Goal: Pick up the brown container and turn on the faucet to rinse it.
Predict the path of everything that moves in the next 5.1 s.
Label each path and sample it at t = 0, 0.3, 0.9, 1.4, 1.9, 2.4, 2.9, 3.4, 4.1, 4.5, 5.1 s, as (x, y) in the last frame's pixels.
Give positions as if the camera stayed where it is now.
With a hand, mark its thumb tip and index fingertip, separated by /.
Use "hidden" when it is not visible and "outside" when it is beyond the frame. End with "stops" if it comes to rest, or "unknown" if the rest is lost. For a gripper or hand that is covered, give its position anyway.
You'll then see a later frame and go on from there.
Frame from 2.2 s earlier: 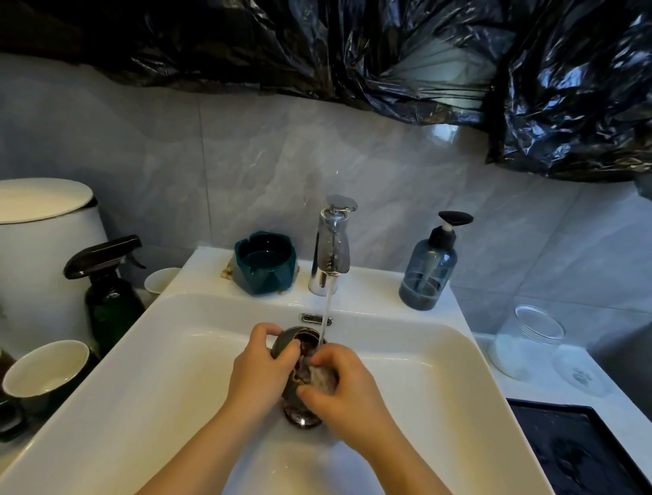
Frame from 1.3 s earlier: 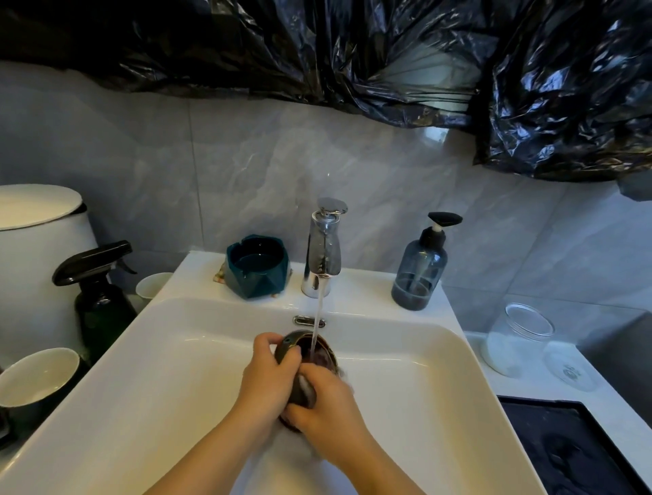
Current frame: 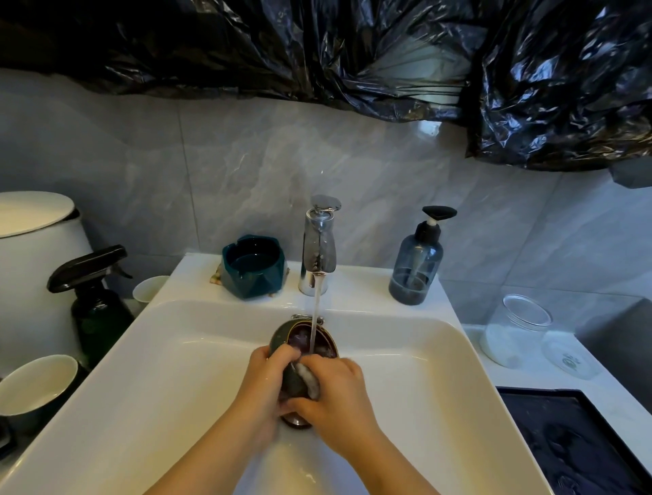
brown ceramic ashtray bowl: (303, 355) (300, 362) (294, 363) (292, 365) (307, 366) (300, 369) (299, 371) (301, 371) (296, 363) (301, 360) (306, 386)
gray cleaning cloth: (308, 379) (311, 382) (333, 358) (298, 361) (305, 375) (327, 353) (326, 347) (300, 358) (304, 363) (294, 368) (321, 345)
left hand: (298, 353)/(294, 351) (295, 346)/(293, 348) (286, 338)/(279, 346) (287, 337)/(280, 350) (298, 341)/(298, 355) (302, 341)/(297, 356) (303, 340)/(295, 355) (296, 340)/(289, 354) (288, 334)/(283, 349) (286, 334)/(282, 347) (303, 341)/(300, 350)
right hand: (287, 391)/(287, 364) (286, 403)/(300, 386) (342, 344)/(343, 333) (297, 370)/(289, 366) (285, 388)/(289, 364) (271, 400)/(286, 346) (275, 394)/(292, 341) (273, 404)/(276, 374) (273, 396)/(290, 358) (282, 384)/(282, 391) (323, 346)/(314, 328)

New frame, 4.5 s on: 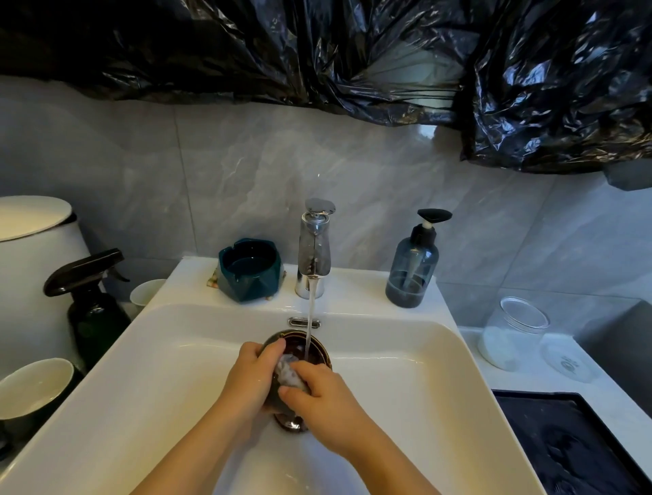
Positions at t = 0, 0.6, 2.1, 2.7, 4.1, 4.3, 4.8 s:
brown ceramic ashtray bowl: (296, 363) (301, 390) (312, 398) (306, 346) (304, 375) (304, 349) (308, 365)
gray cleaning cloth: (289, 371) (316, 348) (314, 348) (314, 381) (328, 357) (319, 372) (334, 352)
left hand: (281, 337)/(278, 350) (299, 345)/(295, 353) (320, 349)/(316, 340) (299, 334)/(290, 327) (302, 339)/(310, 334) (288, 330)/(288, 320) (297, 334)/(292, 329)
right hand: (277, 388)/(277, 394) (319, 349)/(309, 331) (316, 346)/(309, 318) (313, 362)/(314, 357) (330, 366)/(318, 333) (313, 376)/(319, 350) (335, 358)/(334, 334)

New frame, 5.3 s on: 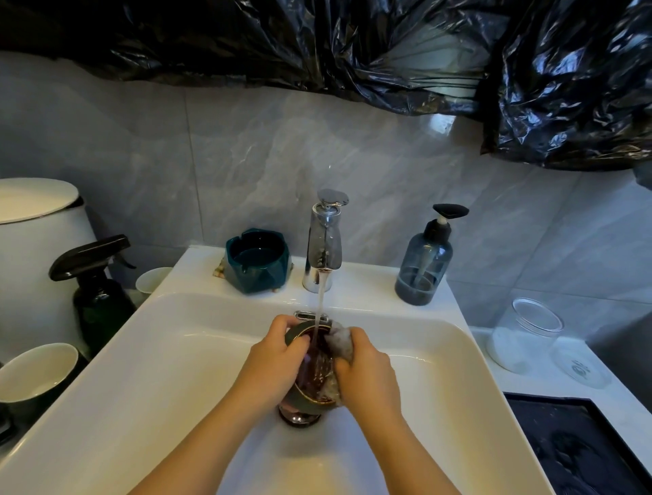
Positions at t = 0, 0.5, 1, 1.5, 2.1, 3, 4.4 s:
brown ceramic ashtray bowl: (313, 367) (303, 335) (313, 364) (318, 361) (314, 374) (315, 393) (300, 364)
gray cleaning cloth: (338, 352) (311, 377) (335, 347) (342, 360) (337, 355) (321, 344) (291, 359)
left hand: (304, 330)/(307, 322) (284, 323)/(283, 308) (303, 331)/(296, 324) (314, 346)/(305, 323) (305, 343)/(305, 329) (308, 357)/(312, 345) (290, 332)/(291, 335)
right hand: (339, 349)/(338, 336) (298, 369)/(305, 351) (339, 344)/(340, 348) (346, 351)/(341, 347) (340, 358)/(337, 343) (318, 341)/(311, 314) (286, 394)/(283, 364)

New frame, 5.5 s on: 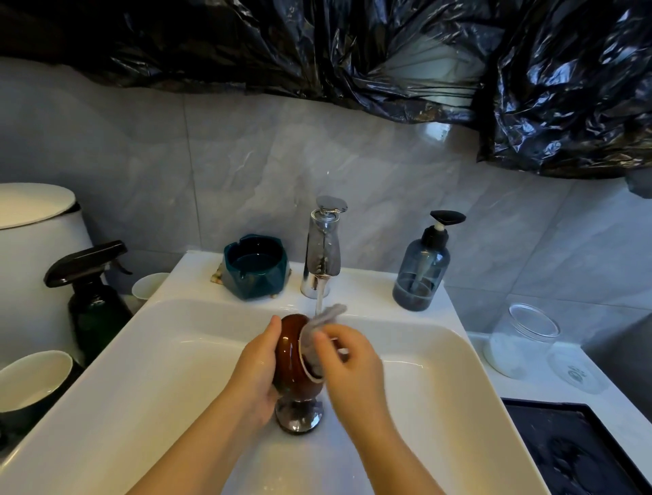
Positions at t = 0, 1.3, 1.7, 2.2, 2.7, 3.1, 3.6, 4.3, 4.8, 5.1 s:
brown ceramic ashtray bowl: (295, 357) (307, 381) (300, 372) (305, 370) (315, 347) (291, 372) (285, 382) (302, 366) (286, 357) (305, 368)
gray cleaning cloth: (317, 335) (316, 340) (305, 333) (321, 403) (316, 400) (293, 335) (288, 340) (321, 350) (300, 340) (326, 363)
left hand: (277, 315)/(306, 330) (303, 324)/(324, 341) (295, 318)/(317, 330) (308, 310)/(325, 323) (295, 302)/(318, 310) (293, 303)/(317, 315) (280, 301)/(305, 307) (298, 328)/(322, 339) (282, 306)/(304, 320) (296, 313)/(319, 329)
right hand: (311, 326)/(302, 335) (319, 323)/(308, 305) (307, 311)/(293, 300) (309, 316)/(306, 297) (339, 316)/(319, 331) (305, 319)/(304, 293) (297, 323)/(292, 297) (329, 319)/(319, 316) (296, 321)/(302, 293) (321, 316)/(311, 324)

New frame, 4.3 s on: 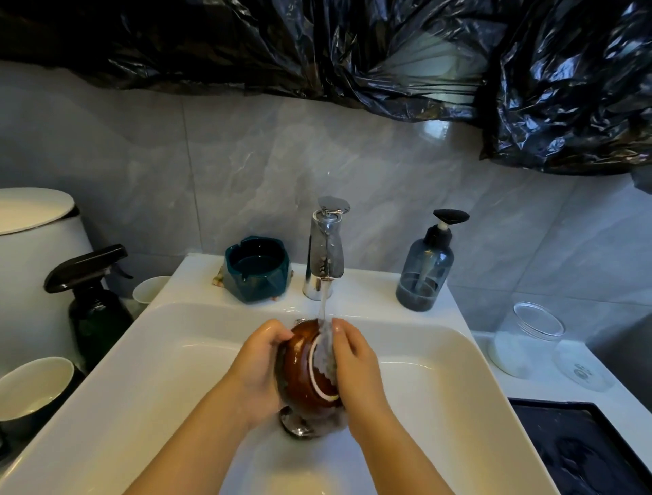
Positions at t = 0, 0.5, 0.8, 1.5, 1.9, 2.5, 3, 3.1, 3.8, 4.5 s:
brown ceramic ashtray bowl: (307, 369) (290, 360) (309, 371) (293, 352) (315, 364) (310, 359) (301, 380) (301, 381) (287, 371) (298, 362)
gray cleaning cloth: (325, 353) (304, 343) (331, 366) (320, 372) (350, 359) (340, 416) (309, 357) (312, 356) (297, 333) (301, 348)
left hand: (301, 331)/(326, 342) (285, 309)/(307, 322) (299, 316)/(323, 331) (275, 309)/(305, 327) (295, 316)/(321, 335) (294, 309)/(321, 335) (313, 321)/(330, 357) (311, 329)/(327, 353) (294, 324)/(316, 339) (294, 323)/(295, 324)
right hand: (333, 321)/(322, 318) (300, 324)/(305, 295) (325, 318)/(314, 326) (332, 322)/(305, 337) (356, 333)/(339, 349) (352, 312)/(326, 318) (293, 337)/(295, 360) (299, 335)/(296, 344) (300, 333)/(297, 312) (306, 348)/(301, 351)

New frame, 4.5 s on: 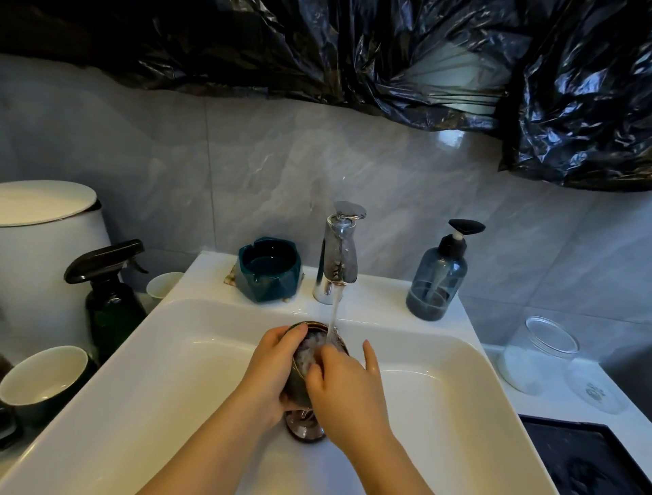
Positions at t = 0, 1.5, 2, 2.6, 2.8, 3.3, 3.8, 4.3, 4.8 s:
brown ceramic ashtray bowl: (306, 365) (302, 371) (310, 374) (328, 397) (322, 393) (336, 363) (345, 364) (335, 368) (292, 340)
gray cleaning cloth: (310, 351) (311, 351) (314, 371) (347, 350) (343, 351) (374, 335) (385, 364) (381, 343) (359, 251)
left hand: (303, 326)/(304, 327) (300, 321)/(301, 329) (310, 331)/(308, 339) (324, 337)/(326, 345) (323, 331)/(317, 338) (329, 371)/(336, 367) (328, 370)/(328, 343) (323, 330)/(317, 322) (277, 303)/(275, 287)
right hand: (315, 351)/(309, 354) (300, 362)/(294, 355) (302, 389)/(298, 359) (331, 334)/(321, 323) (334, 340)/(326, 321) (355, 344)/(357, 327) (390, 311)/(368, 339) (373, 337)/(368, 324) (356, 246)/(345, 205)

